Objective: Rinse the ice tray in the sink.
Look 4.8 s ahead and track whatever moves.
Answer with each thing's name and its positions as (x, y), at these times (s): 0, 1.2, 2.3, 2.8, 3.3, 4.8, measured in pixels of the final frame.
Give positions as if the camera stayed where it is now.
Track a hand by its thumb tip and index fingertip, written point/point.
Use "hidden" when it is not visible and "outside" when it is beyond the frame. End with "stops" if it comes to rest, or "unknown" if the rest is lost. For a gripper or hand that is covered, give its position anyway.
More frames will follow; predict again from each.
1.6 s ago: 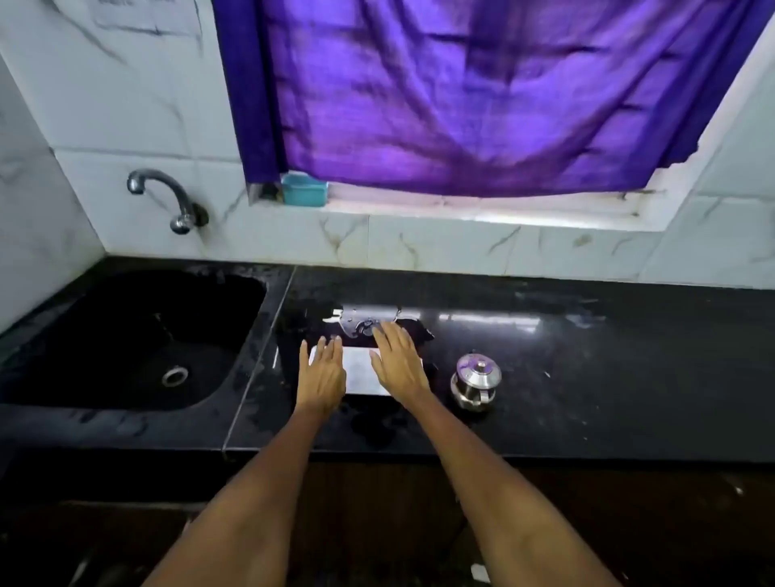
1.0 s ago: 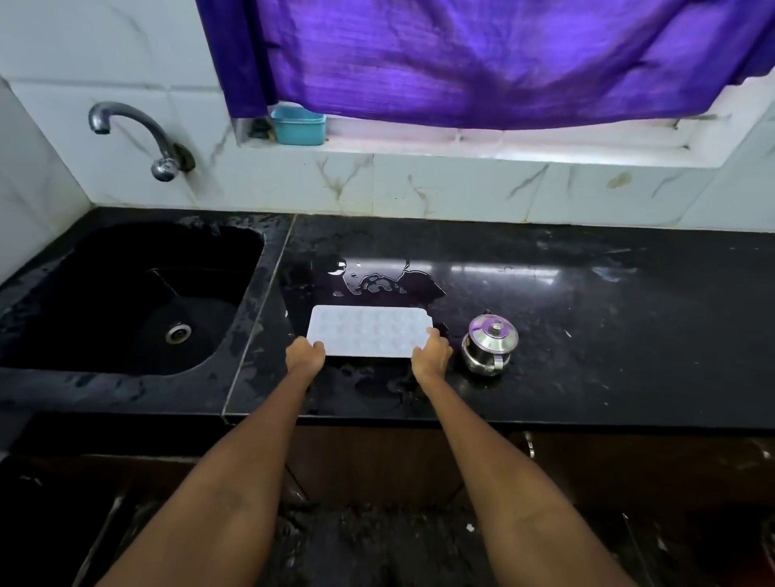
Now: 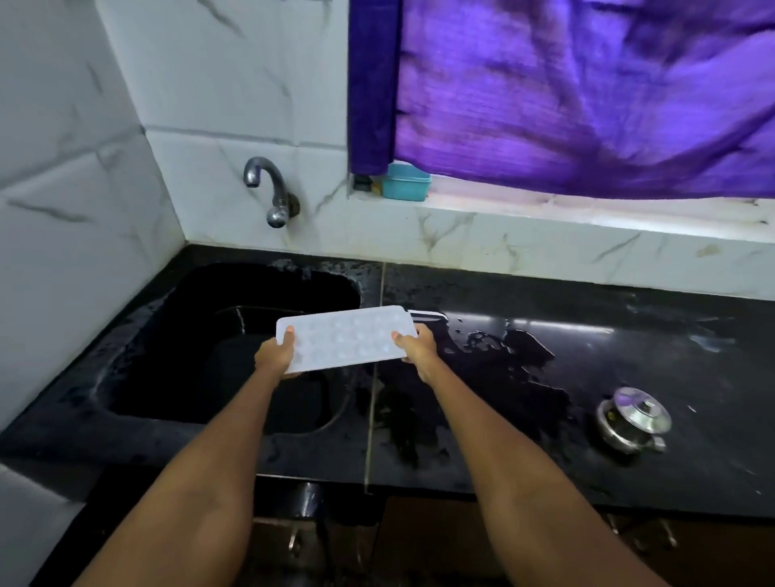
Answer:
white plastic ice cube tray: (346, 338) (286, 305) (290, 296) (300, 264) (306, 262) (282, 269)
left hand: (288, 327)/(289, 349) (235, 284)/(240, 310) (242, 279)/(251, 304) (244, 250)/(255, 270) (249, 251)/(262, 271) (223, 252)/(234, 275)
right hand: (395, 334)/(401, 331) (277, 212)/(305, 220) (271, 259)/(263, 259) (270, 243)/(260, 246) (272, 255)/(265, 253) (253, 259)/(265, 260)

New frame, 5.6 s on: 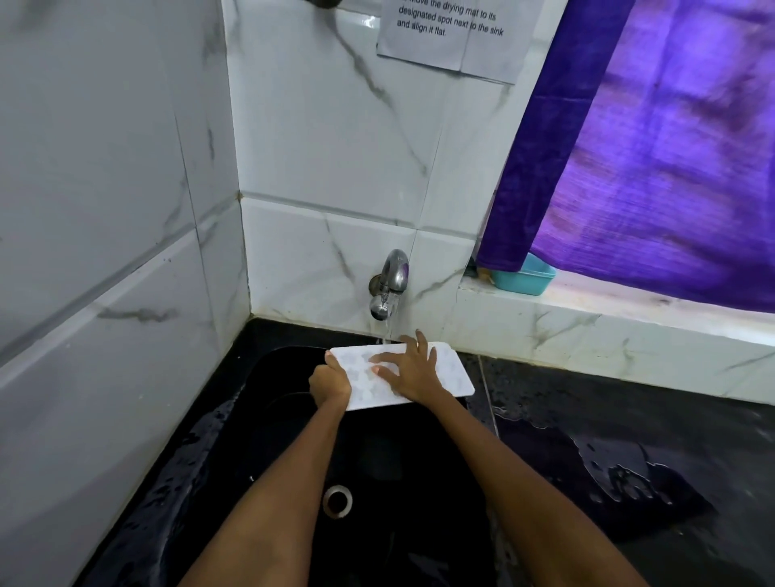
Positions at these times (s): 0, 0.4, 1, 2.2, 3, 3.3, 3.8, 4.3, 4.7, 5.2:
white plastic ice cube tray: (398, 374) (394, 370) (390, 387) (378, 397) (367, 395) (369, 394) (362, 391) (347, 390) (347, 403) (346, 402)
left hand: (326, 354)/(330, 377) (320, 350)/(326, 374) (316, 369)/(321, 393) (320, 370)/(314, 399) (306, 370)/(303, 400) (307, 371)/(304, 400) (303, 371)/(301, 401) (287, 372)/(285, 401) (287, 376)/(291, 410) (286, 382)/(284, 411)
right hand: (374, 366)/(375, 358) (366, 360)/(386, 350) (363, 380)/(376, 369) (371, 383)/(383, 377) (359, 382)/(372, 374) (356, 378)/(373, 372) (369, 384)/(385, 368) (355, 381)/(370, 366) (361, 383)/(375, 377) (365, 384)/(374, 374)

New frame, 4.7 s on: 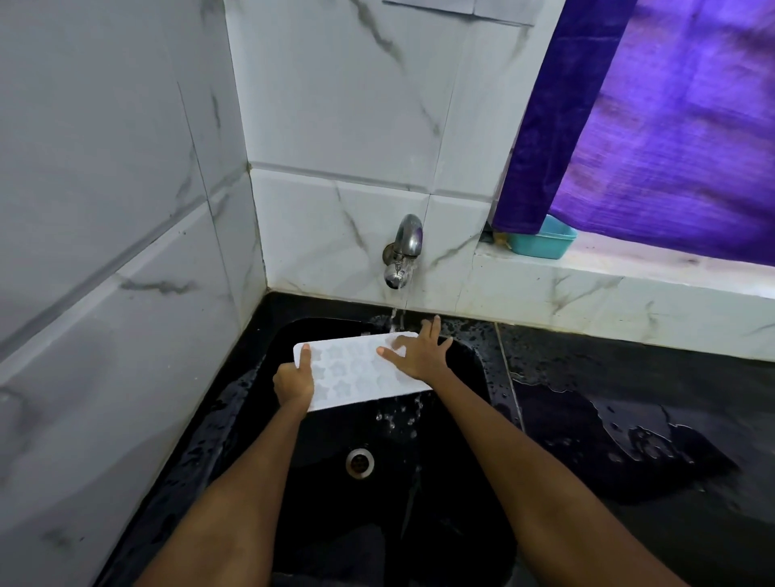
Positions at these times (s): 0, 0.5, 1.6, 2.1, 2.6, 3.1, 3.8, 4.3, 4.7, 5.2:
white plastic ice cube tray: (364, 370) (363, 370) (377, 397) (356, 399) (340, 369) (335, 375) (347, 361) (351, 354) (364, 353) (362, 355)
left hand: (305, 345)/(311, 378) (304, 350)/(304, 379) (329, 401)/(325, 399) (308, 379)/(309, 403) (290, 358)/(295, 384) (282, 362)/(283, 391) (294, 352)/(296, 379) (301, 345)/(300, 371) (315, 344)/(316, 369) (312, 343)/(312, 368)
right hand: (378, 350)/(391, 345) (382, 351)/(391, 342) (436, 396)/(446, 390) (410, 385)/(422, 370) (389, 351)/(395, 354) (373, 363)/(385, 357) (381, 352)/(393, 341) (384, 342)/(392, 339) (385, 356)/(395, 341) (379, 352)/(397, 343)

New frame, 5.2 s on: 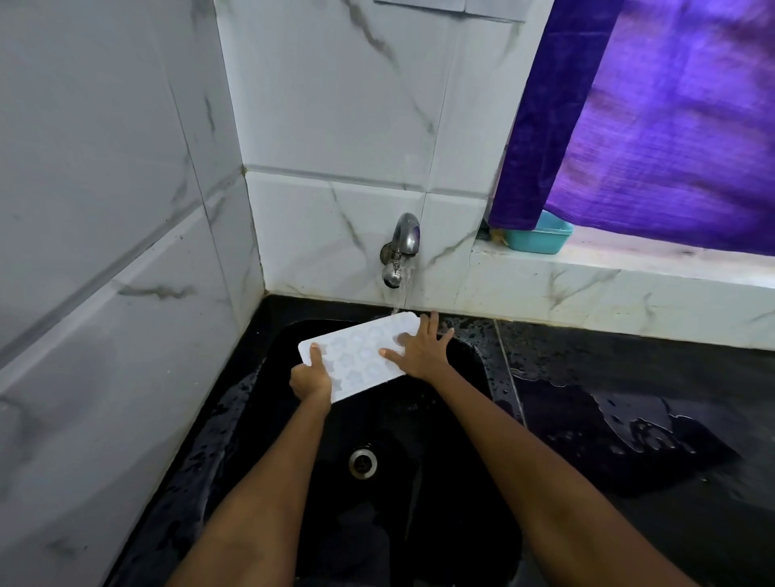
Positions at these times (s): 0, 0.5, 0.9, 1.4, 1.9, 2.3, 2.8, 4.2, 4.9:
white plastic ice cube tray: (363, 355) (360, 360) (376, 341) (386, 329) (384, 325) (381, 328) (394, 324) (402, 328) (413, 322)
left hand: (313, 344)/(313, 369) (308, 345)/(309, 372) (320, 330)/(319, 355) (332, 317)/(330, 343) (328, 313)/(326, 338) (326, 312)/(326, 338) (339, 313)/(341, 336) (346, 315)/(348, 337) (356, 312)/(362, 334)
right hand: (380, 351)/(397, 342) (383, 348)/(399, 348) (380, 340)/(397, 325) (384, 339)/(398, 320) (382, 333)/(395, 318) (384, 333)/(396, 321) (391, 325)/(408, 315) (380, 338)/(394, 325) (385, 341)/(396, 323)

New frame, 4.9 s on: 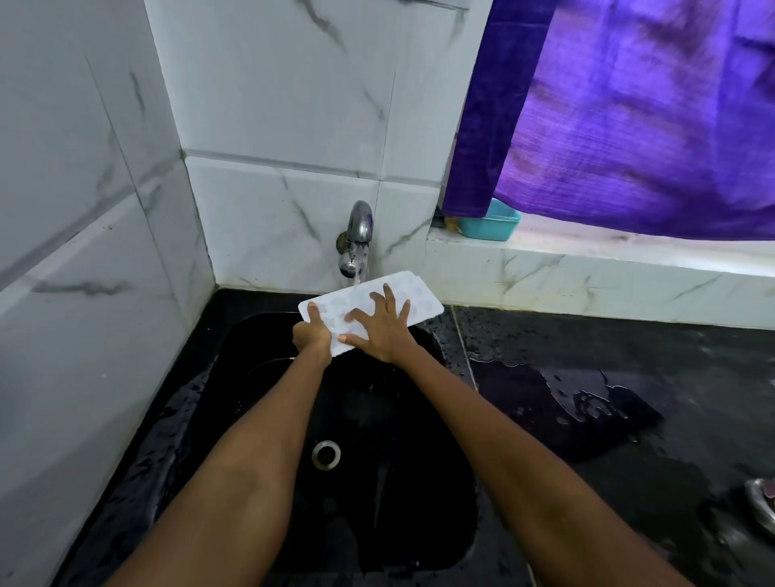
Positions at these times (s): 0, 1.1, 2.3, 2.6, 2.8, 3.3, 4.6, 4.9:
white plastic ice cube tray: (371, 311) (380, 315) (371, 335) (384, 330) (389, 335) (393, 327) (284, 341) (284, 347)
left hand: (311, 303)/(319, 325) (320, 304)/(326, 325) (326, 337)/(321, 342) (327, 316)/(340, 330) (329, 318)/(340, 334) (327, 314)/(343, 329) (274, 320)/(255, 328) (237, 340)/(238, 357)
right hand: (342, 331)/(353, 313) (347, 332)/(355, 319) (413, 338)/(420, 340) (426, 334)/(441, 336) (402, 325)/(402, 304) (341, 336)/(347, 324) (354, 345)/(349, 350) (346, 332)/(344, 330)

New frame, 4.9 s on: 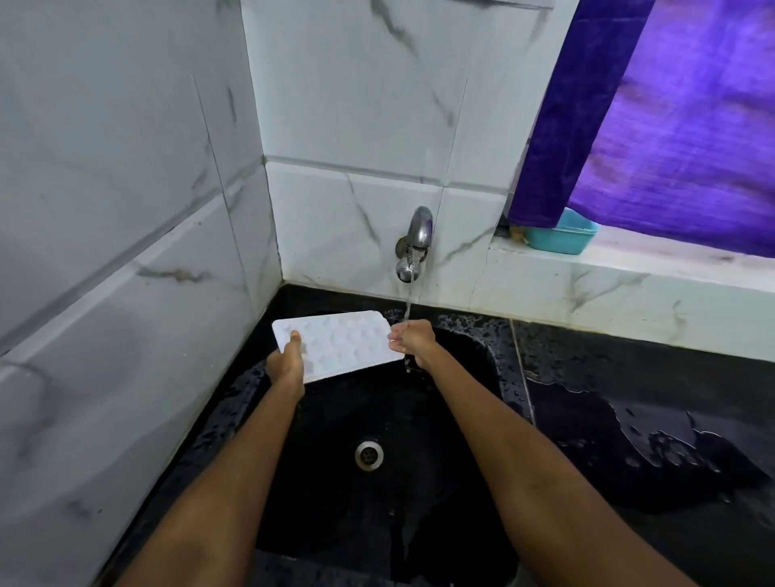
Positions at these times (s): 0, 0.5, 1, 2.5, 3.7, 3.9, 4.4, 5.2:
white plastic ice cube tray: (338, 345) (337, 354) (345, 346) (357, 339) (371, 337) (378, 337) stops
left hand: (296, 333)/(296, 349) (287, 348)/(289, 374) (295, 339)/(301, 358) (305, 340)/(315, 356) (323, 335)/(329, 353) (331, 339)/(340, 354) stops
right hand: (397, 336)/(396, 333) (396, 346)/(389, 340) (393, 350)/(398, 336) (395, 370)/(392, 332) (401, 372)/(398, 312) (406, 366)/(401, 310) (407, 367)/(406, 311) (412, 352)/(401, 329)

